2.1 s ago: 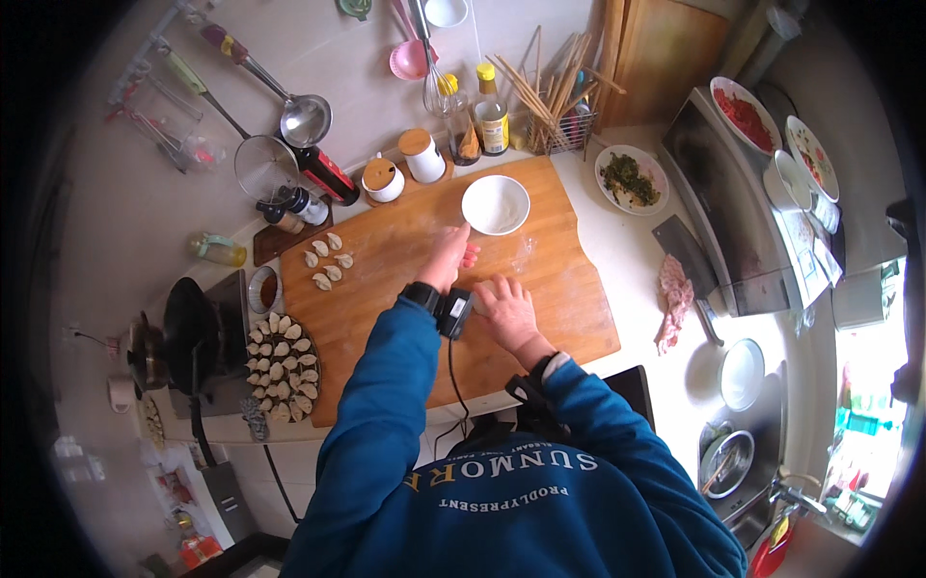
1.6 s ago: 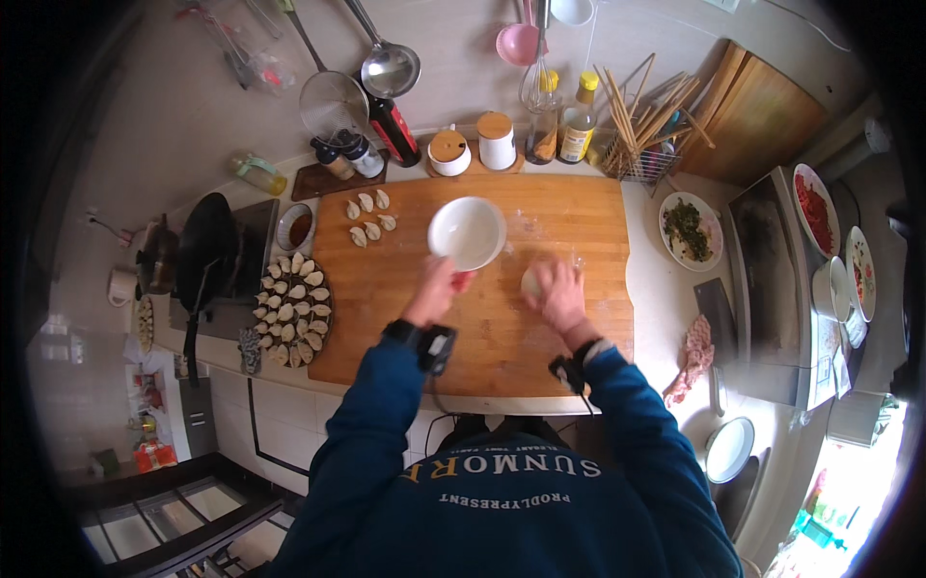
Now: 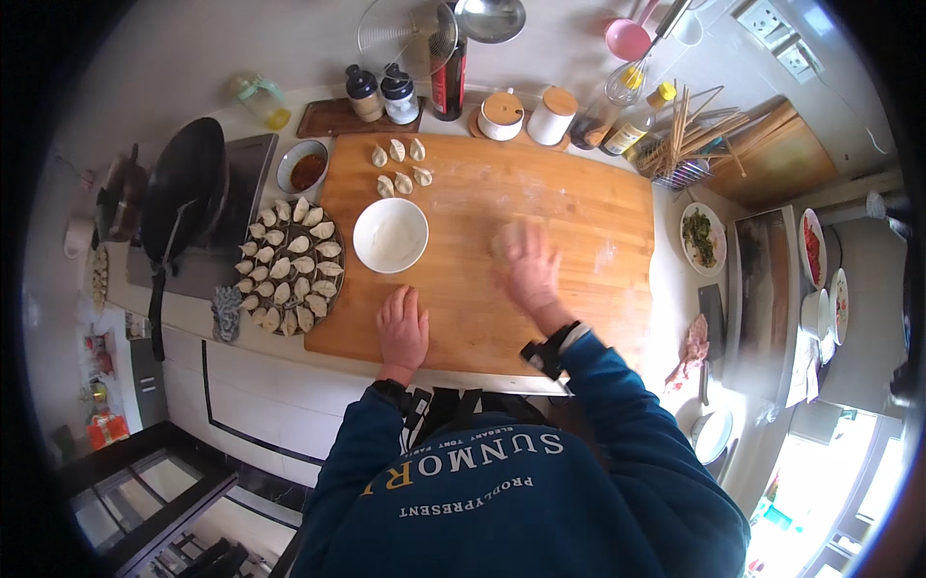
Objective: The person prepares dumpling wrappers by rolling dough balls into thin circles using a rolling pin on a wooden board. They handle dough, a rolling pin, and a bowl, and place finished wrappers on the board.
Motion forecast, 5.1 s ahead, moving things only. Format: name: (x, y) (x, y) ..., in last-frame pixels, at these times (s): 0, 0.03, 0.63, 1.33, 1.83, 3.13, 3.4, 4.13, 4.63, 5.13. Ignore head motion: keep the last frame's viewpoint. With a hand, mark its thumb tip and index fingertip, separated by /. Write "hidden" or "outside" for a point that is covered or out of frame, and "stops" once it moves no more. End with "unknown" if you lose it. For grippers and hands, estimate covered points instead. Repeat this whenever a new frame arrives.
piece of white dough: (511, 243) (524, 237) (504, 249) (555, 175) (524, 224) (465, 257) (553, 245) (558, 297) (513, 298) (507, 296)
left hand: (425, 313)/(415, 289) (425, 314)/(415, 289) (427, 311)/(415, 289) (428, 312)/(416, 290) (429, 312)/(417, 288) (426, 312)/(414, 290) (424, 311)/(412, 288) (423, 308)/(413, 288) (465, 296)/(467, 282) (525, 308)/(532, 277)
right hand: (488, 254)/(506, 223) (503, 248)/(526, 218) (496, 307)/(492, 280) (535, 173)/(548, 157) (505, 230)/(512, 212) (461, 274)/(448, 252) (543, 257)/(547, 234) (544, 302)/(551, 281) (524, 273)/(543, 246) (480, 284)/(491, 258)

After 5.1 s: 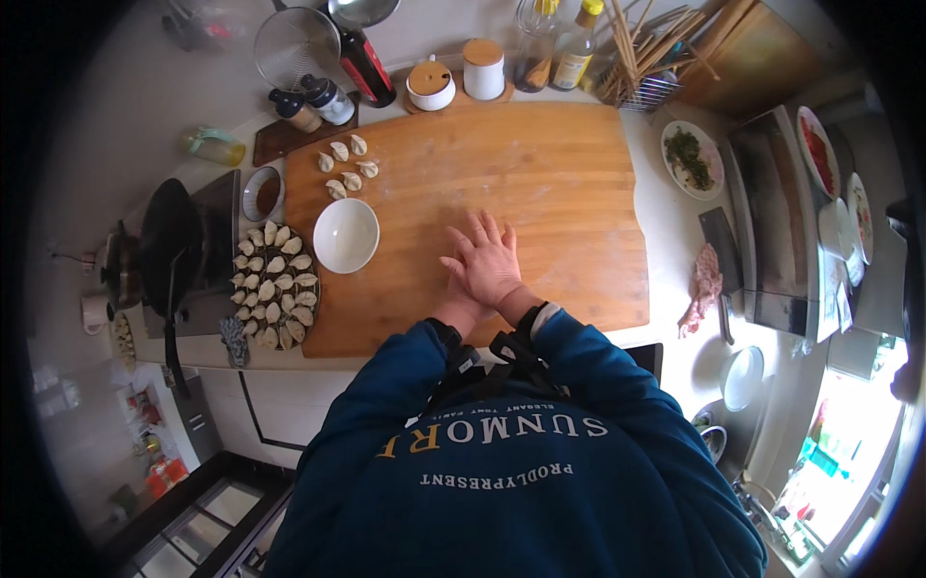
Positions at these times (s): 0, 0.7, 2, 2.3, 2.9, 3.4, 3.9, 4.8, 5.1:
white ceramic bowl: (346, 236) (346, 236) (346, 236) (346, 236) (346, 236) (380, 201) (420, 132) stops
piece of white dough: (476, 266) (475, 264) (480, 268) (480, 268) (480, 268) (480, 268) (480, 268) (433, 287) (361, 292)
long wooden rolling pin: (709, 40) (709, 40) (709, 40) (709, 40) (730, 57) (818, 184) (713, 313) (628, 227) (629, 207)
left hand: (502, 274)/(503, 240) (512, 267)/(516, 240) (408, 262)/(417, 257) (404, 301)/(410, 293) (341, 267)/(361, 266) (382, 228)/(393, 220) (421, 147)/(433, 152) (427, 276)/(418, 264) (350, 285)/(349, 277)
right hand: (447, 259)/(455, 230) (464, 245)/(475, 219) (651, 79)/(665, 60) (725, 1)/outside (754, 23)/(758, 25) (894, 221)/(897, 216) (830, 388)/(834, 376) (723, 281)/(723, 281) (703, 282)/(700, 279)

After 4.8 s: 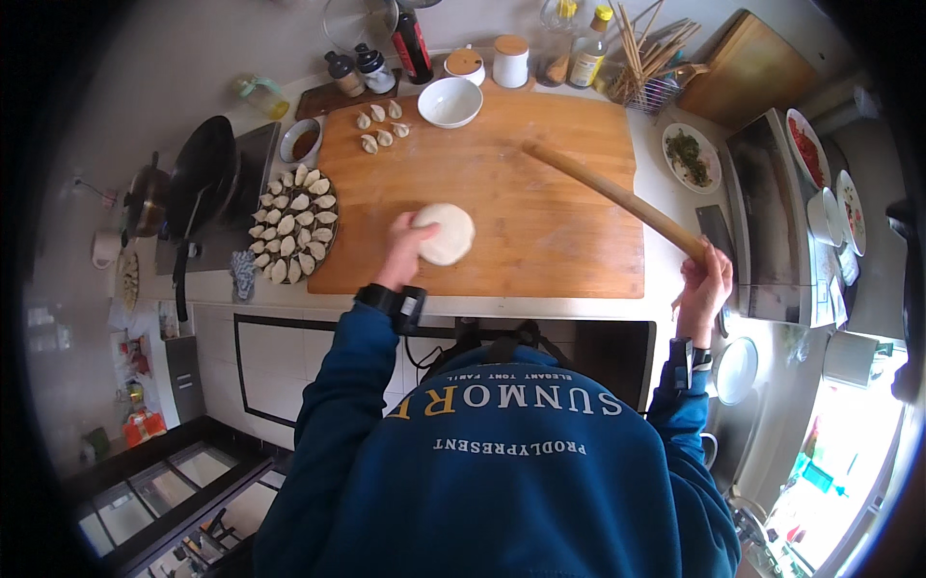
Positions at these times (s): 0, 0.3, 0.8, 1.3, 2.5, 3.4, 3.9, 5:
white ceramic bowl: (450, 103) (450, 103) (450, 103) (463, 105) (457, 195) (442, 202) (410, 160) (439, 100)
piece of white dough: (443, 234) (375, 235) stops
long wooden rolling pin: (625, 199) (629, 192) (598, 187) hidden (586, 181) stops
left hand: (438, 226)/(432, 217) (365, 230)/(366, 225) (375, 230)/(375, 232) (379, 235)/(379, 234) (434, 192)/(445, 182) (417, 202)/(431, 195) (380, 161)/(405, 156) (396, 174)/(383, 166)
right hand: (712, 247)/(712, 249) (697, 263)/(694, 261) (630, 254)/(648, 243) (486, 110)/(498, 105) (489, 174)/(495, 152) (450, 197)/(453, 199) (528, 205)/(524, 208) (578, 194)/(568, 187)

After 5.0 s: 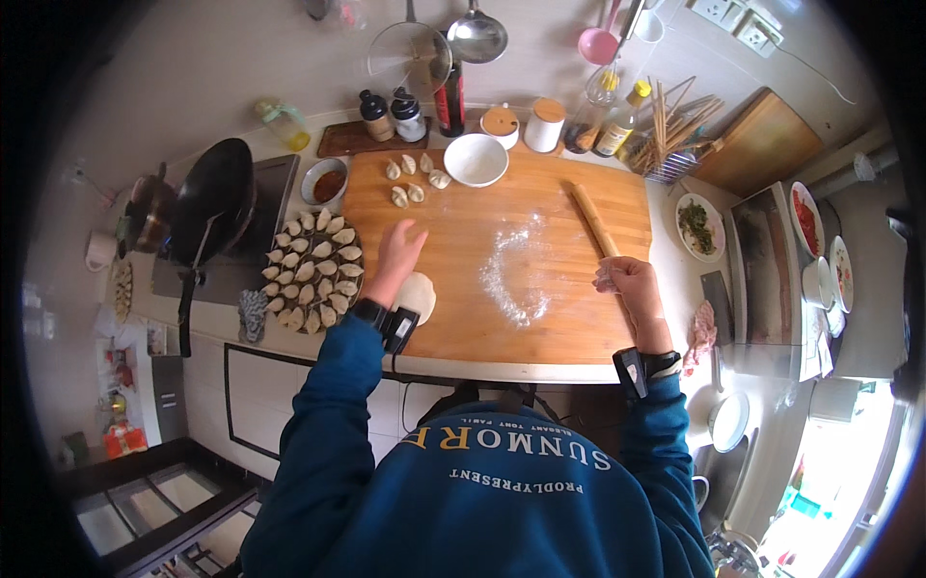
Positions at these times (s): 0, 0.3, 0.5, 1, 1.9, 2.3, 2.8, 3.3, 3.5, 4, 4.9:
piece of white dough: (411, 298) (410, 299) (417, 305) (524, 282) (524, 279) (524, 279) (517, 275) (506, 297) (506, 297) (506, 297) (506, 275)
long wooden rolling pin: (608, 249) (608, 249) (608, 249) (608, 249) (608, 249) (608, 249) (608, 257) (535, 298) (528, 304) (522, 281) (521, 276)
left hand: (425, 232)/(410, 221) (404, 292)/(393, 287) (413, 301)/(398, 292) (514, 267)/(504, 246) (462, 263)/(482, 260) (514, 233)/(537, 228) (538, 302)/(535, 258) (474, 276)/(461, 269) (469, 297)/(451, 288) (459, 259)/(453, 229) (474, 264)/(456, 260)
right hand: (606, 271)/(597, 263) (577, 252)/(565, 244) (557, 275)/(544, 271) (604, 246)/(589, 231) (547, 260)/(543, 249) (552, 238)/(539, 228) (629, 299)/(639, 280) (557, 307)/(554, 293) (546, 311)/(557, 288) (545, 263)/(554, 237) (537, 263)/(548, 244)

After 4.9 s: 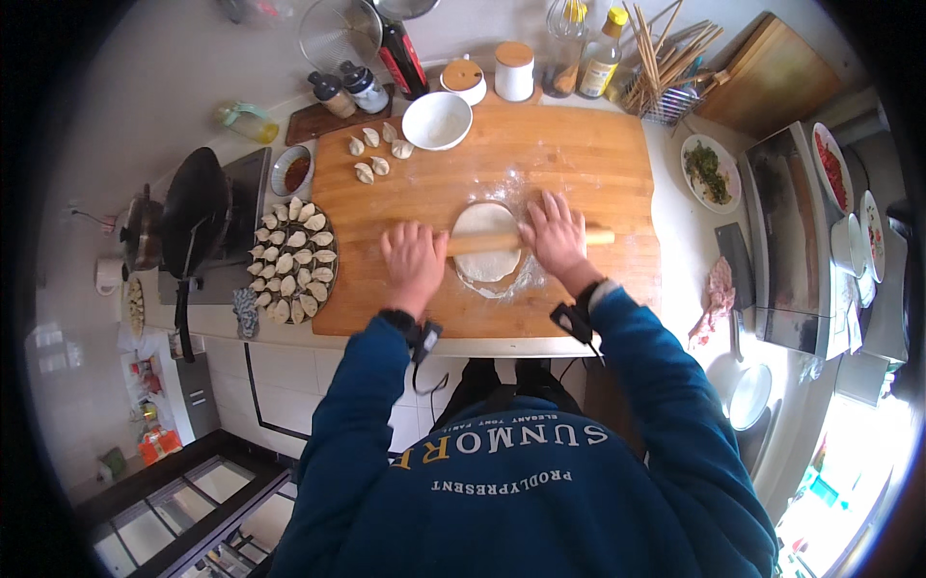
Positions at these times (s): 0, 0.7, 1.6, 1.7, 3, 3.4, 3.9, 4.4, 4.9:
piece of white dough: (486, 241) (496, 266) (493, 248) (491, 246) (506, 277) (502, 259) (501, 256) (496, 248) (508, 276)
long wooden rolling pin: (502, 241) (514, 274) (499, 205) (498, 206) (513, 273) (504, 225) (514, 250) (506, 233) (519, 279)
left hand: (446, 234)/(428, 231) (448, 265)/(432, 270) (417, 195)/(405, 178) (420, 198)/(406, 181) (454, 277)/(432, 257) (435, 202)/(424, 196) (457, 262)/(433, 238) (444, 224)/(426, 244) (462, 289)/(439, 269)
right hand: (520, 224)/(533, 202) (553, 265)/(560, 251) (528, 167)/(538, 153) (527, 168)/(537, 153) (570, 252)/(580, 228) (554, 185)/(563, 166) (553, 241)/(566, 210) (505, 220)/(511, 212) (566, 259)/(574, 234)

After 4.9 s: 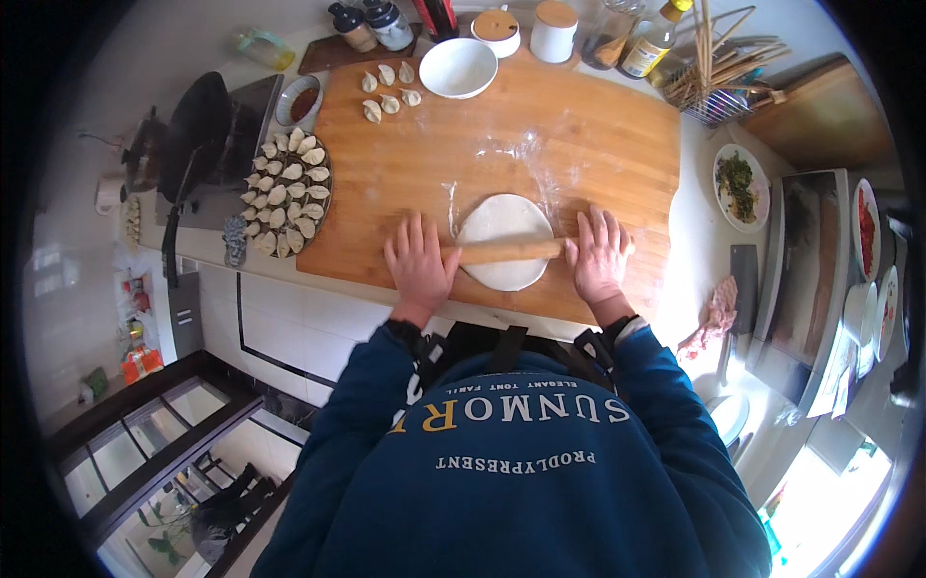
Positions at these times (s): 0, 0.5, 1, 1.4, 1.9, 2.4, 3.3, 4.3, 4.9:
piece of white dough: (505, 243) (499, 223) (501, 218) (504, 211) (503, 238) (500, 226) (503, 212) (499, 242) (499, 226)
long wooden rolling pin: (514, 250) (511, 193) (506, 205) (515, 155) (509, 246) (508, 204) (514, 163) (507, 221) (507, 202)
left hand: (454, 248)/(433, 223) (431, 149)/(427, 142) (456, 194)/(438, 171) (446, 121)/(442, 125) (439, 231)/(424, 233) (440, 166)/(428, 149) (443, 133)/(437, 132) (433, 201)/(425, 182) (441, 181)/(427, 160)
right hand: (569, 238)/(583, 213) (559, 147)/(574, 131) (541, 193)/(558, 167) (534, 120)/(545, 107) (563, 234)/(568, 227) (573, 175)/(589, 159) (555, 123)/(568, 114) (559, 198)/(577, 172) (555, 184)/(572, 162)

